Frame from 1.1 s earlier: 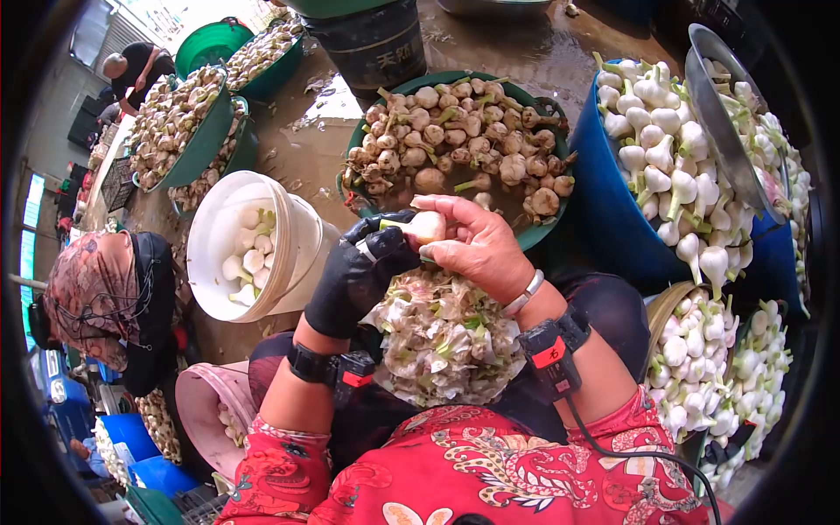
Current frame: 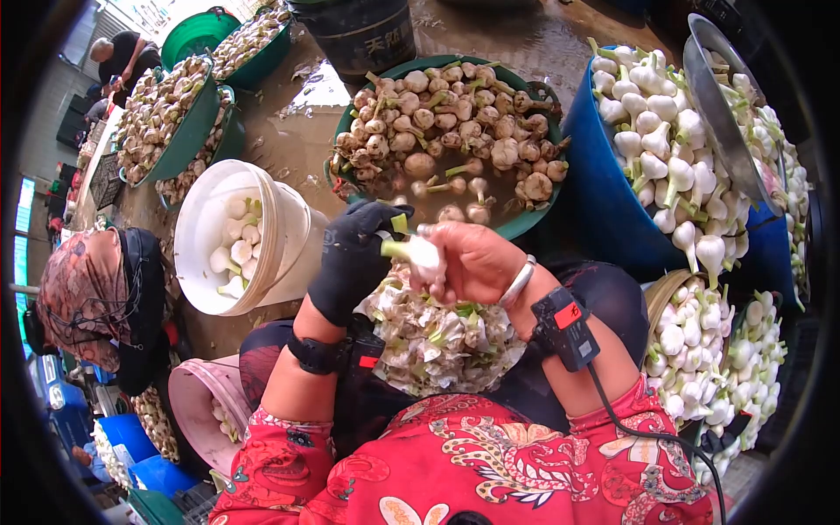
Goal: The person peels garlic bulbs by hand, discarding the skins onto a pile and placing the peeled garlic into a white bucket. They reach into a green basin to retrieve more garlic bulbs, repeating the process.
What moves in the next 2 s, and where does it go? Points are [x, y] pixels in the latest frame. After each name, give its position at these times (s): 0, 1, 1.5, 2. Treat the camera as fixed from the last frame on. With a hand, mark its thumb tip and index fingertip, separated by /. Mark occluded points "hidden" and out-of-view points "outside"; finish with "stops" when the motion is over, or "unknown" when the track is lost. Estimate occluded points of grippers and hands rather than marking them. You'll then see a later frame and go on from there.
white garlic bulb with green stem: [420, 256] [383, 204] [411, 232] [230, 190]
left hand: [399, 231]/[406, 211] [355, 207]/[372, 205] [383, 218]/[392, 203] [241, 200]/[242, 181]
right hand: [430, 225]/[407, 245] [419, 323]/[424, 309] [426, 233]/[426, 222] [428, 314]/[405, 306]

